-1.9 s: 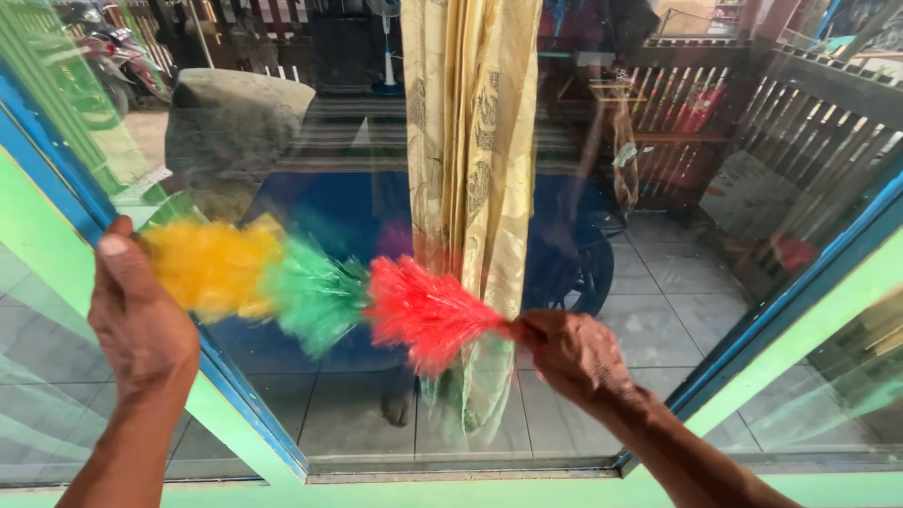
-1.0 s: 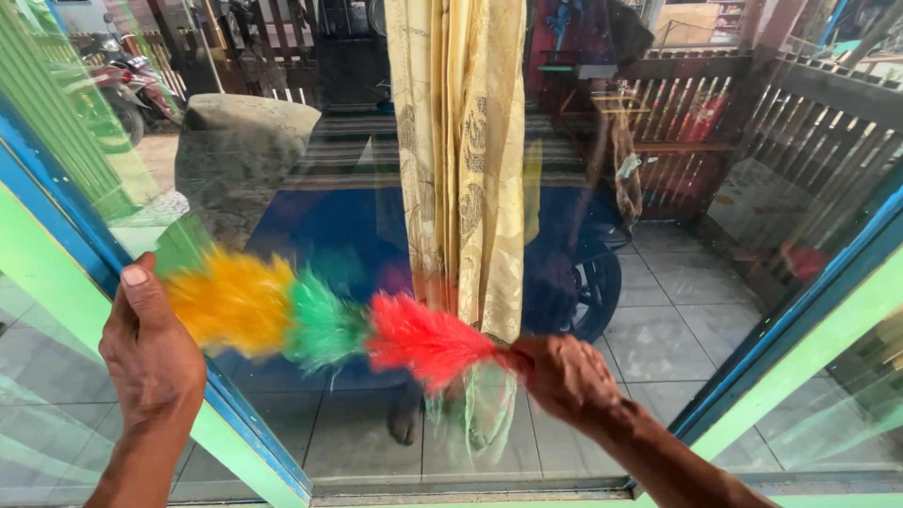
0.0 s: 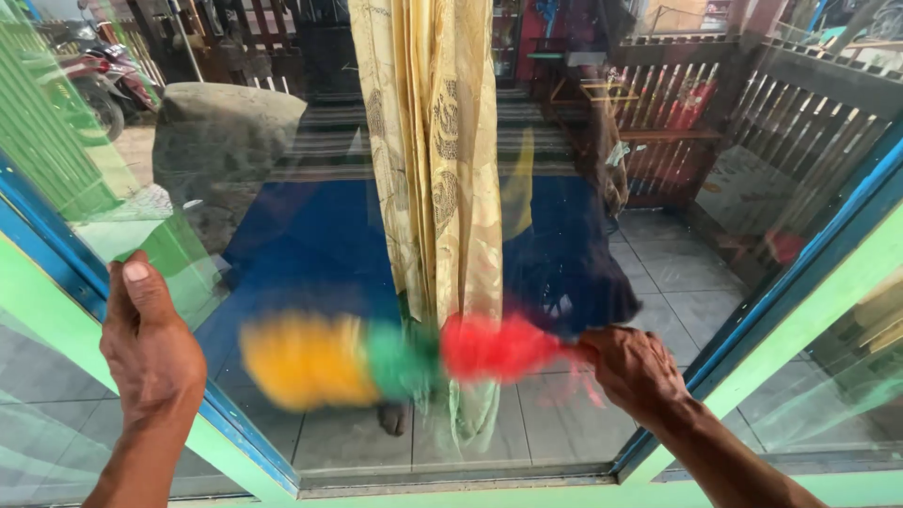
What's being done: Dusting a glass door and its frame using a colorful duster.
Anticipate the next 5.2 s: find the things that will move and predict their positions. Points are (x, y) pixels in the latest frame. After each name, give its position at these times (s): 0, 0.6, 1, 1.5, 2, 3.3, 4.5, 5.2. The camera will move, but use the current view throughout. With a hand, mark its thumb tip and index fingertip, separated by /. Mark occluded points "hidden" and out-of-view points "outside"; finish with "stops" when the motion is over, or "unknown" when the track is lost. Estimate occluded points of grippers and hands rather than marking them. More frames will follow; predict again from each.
colorful feather duster: (409, 357) (448, 379) (674, 193) (725, 191) (717, 235) (651, 270) (579, 382) (567, 261)
left hand: (133, 260)/(136, 254) (148, 265)/(143, 252) (152, 265)/(142, 255) (197, 206)/(122, 151) (248, 218)/(179, 146) (233, 258)/(163, 166) (245, 339)/(217, 256) (242, 369)/(226, 291)
right hand: (581, 344)/(588, 352) (589, 346)/(593, 356) (542, 364)/(528, 362) (526, 312)/(513, 327) (487, 290)/(472, 307) (474, 284)/(446, 299) (465, 354)/(443, 363) (386, 289)/(364, 302)

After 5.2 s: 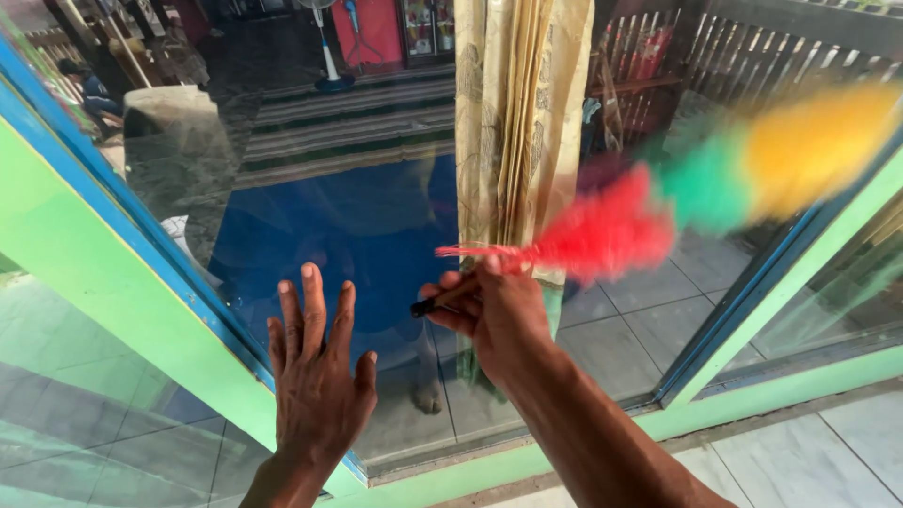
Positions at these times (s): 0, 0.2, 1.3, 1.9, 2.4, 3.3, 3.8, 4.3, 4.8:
colorful feather duster: (677, 198) (610, 311) (628, 350) (659, 271) (616, 253) (540, 222) (504, 194) (534, 178) (411, 238)
left hand: (369, 355)/(348, 280) (367, 359)/(344, 287) (380, 379)/(353, 301) (364, 385)/(350, 309) (322, 366)/(304, 310) (243, 359)/(232, 301) (213, 359)/(208, 304) (217, 345)/(215, 293) (155, 311)/(184, 280)
right hand: (491, 257)/(471, 272) (491, 287)/(473, 293) (532, 318)/(525, 310) (498, 295)/(478, 303) (446, 313)/(426, 324) (361, 266)/(331, 277) (330, 295)/(307, 304) (413, 345)/(410, 354) (555, 320)/(547, 315)

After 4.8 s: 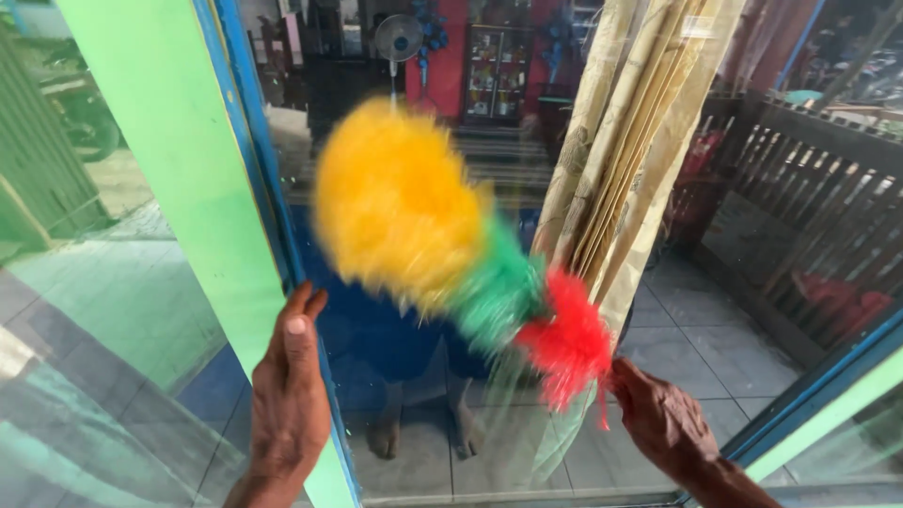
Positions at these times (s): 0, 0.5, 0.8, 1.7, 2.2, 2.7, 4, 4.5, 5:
colorful feather duster: (487, 282) (490, 304) (496, 389) (479, 386) (552, 422) (522, 323) (736, 101) (816, 71) (707, 60)
left hand: (294, 315)/(303, 288) (338, 319)/(339, 315) (366, 324)/(355, 309) (384, 314)/(366, 303) (344, 320)/(335, 314) (335, 322)/(334, 320) (447, 230)/(419, 179) (433, 231)/(399, 177) (428, 239)/(388, 181)
right hand: (623, 389)/(614, 382) (664, 352)/(650, 341) (656, 362)/(656, 368) (631, 374)/(646, 391) (660, 359)/(676, 381) (727, 325)/(716, 321) (776, 258)/(767, 265) (762, 223)/(750, 236) (754, 188)/(726, 202)

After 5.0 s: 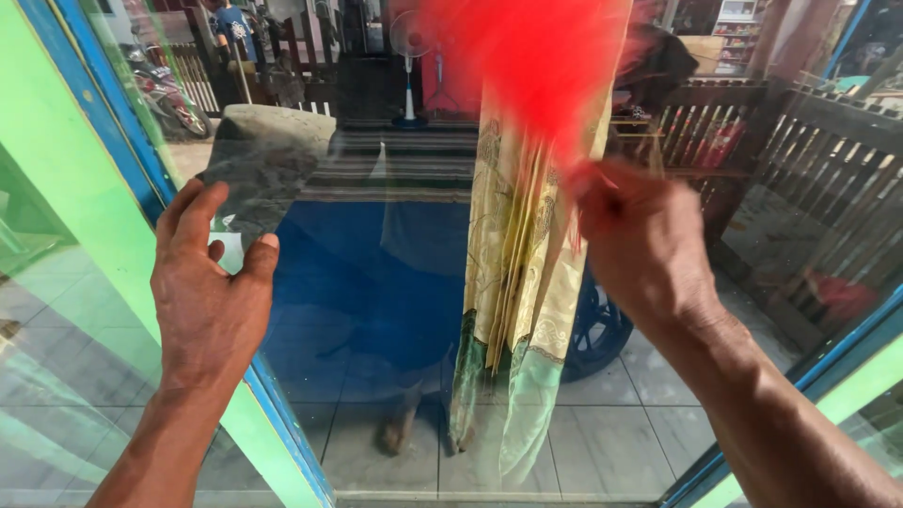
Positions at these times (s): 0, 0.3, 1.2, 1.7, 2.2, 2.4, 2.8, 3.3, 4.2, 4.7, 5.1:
colorful feather duster: (533, 56) (613, 44) (759, 39) (703, 42) (767, 39) (849, 85) (758, 116) (384, 230) (686, 127) (772, 212) (740, 268)
left hand: (270, 244)/(223, 187) (275, 228)/(218, 165) (337, 202)/(290, 136) (375, 191)/(340, 118) (383, 187)/(337, 117) (384, 186)/(336, 117) (414, 225)/(386, 147) (343, 217)/(284, 152) (371, 238)/(334, 163) (378, 245)/(341, 167) (376, 257)/(350, 176)
right hand: (596, 188)/(574, 203) (613, 161)/(598, 176) (636, 146)/(614, 162) (679, 153)/(657, 181) (766, 146)/(729, 161) (684, 212)/(664, 224) (612, 264)/(593, 280) (590, 332)/(576, 324) (593, 266)/(577, 291) (540, 300)/(519, 323) (540, 327)/(512, 344)

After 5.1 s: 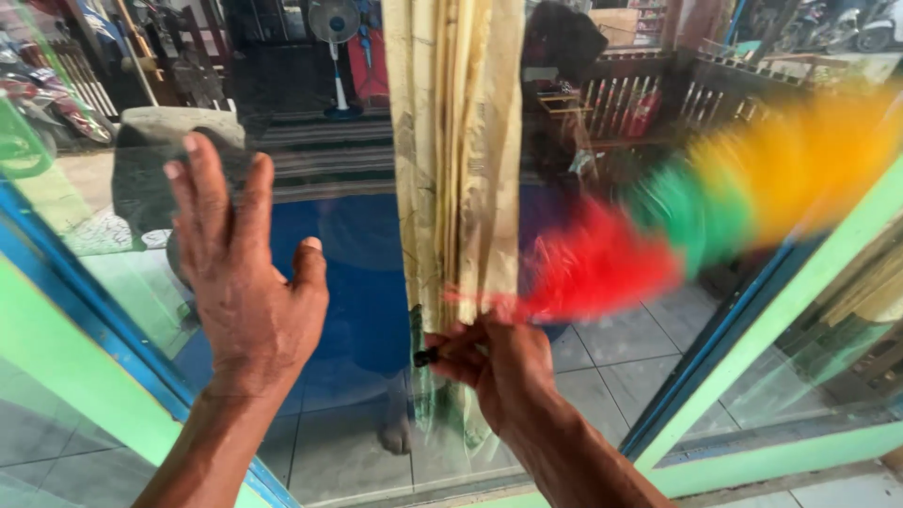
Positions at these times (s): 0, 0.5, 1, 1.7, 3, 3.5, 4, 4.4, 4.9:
colorful feather duster: (677, 219) (589, 367) (604, 325) (580, 381) (543, 369) (539, 269) (468, 272) (472, 262) (462, 226)
left hand: (310, 248)/(267, 160) (313, 305)/(287, 226) (323, 357)/(317, 283) (339, 382)/(333, 312) (332, 391)/(324, 323) (233, 361)/(240, 313) (201, 358)/(225, 314) (201, 340)/(229, 297) (159, 334)/(199, 300)
right hand: (496, 301)/(470, 322) (489, 341)/(470, 346) (474, 298)/(450, 303) (504, 330)/(489, 335) (430, 320)/(412, 323) (352, 334)/(329, 342) (303, 340)/(291, 341) (315, 335)/(291, 339) (325, 367)/(313, 375)

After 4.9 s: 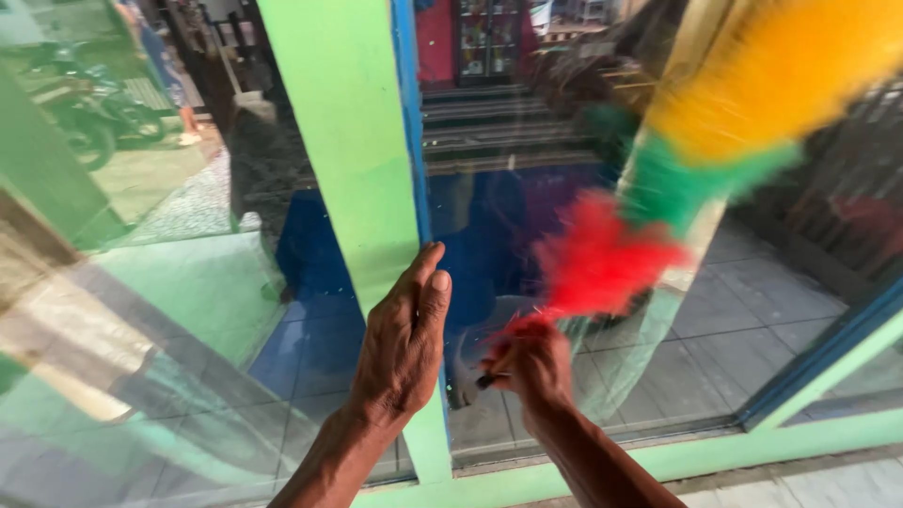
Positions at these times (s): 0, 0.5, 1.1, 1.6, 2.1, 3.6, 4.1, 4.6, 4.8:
colorful feather duster: (677, 183) (633, 91) (229, 48) (251, 56) (337, 13) (195, 63) (181, 40) (190, 12) (9, 63)
left hand: (440, 271)/(436, 247) (356, 257)/(314, 218) (318, 284)/(280, 233) (248, 283)/(195, 222) (237, 285)/(178, 222) (165, 217)/(40, 133) (83, 197)/outside (39, 193)/outside (37, 198)/outside
right hand: (519, 321)/(504, 328) (539, 245)/(532, 271) (412, 243)/(411, 229) (343, 177)/(347, 206) (344, 20)/(327, 89) (326, 163)/(325, 180) (248, 150)/(242, 168) (211, 110)/(183, 140) (160, 157)/(165, 193)

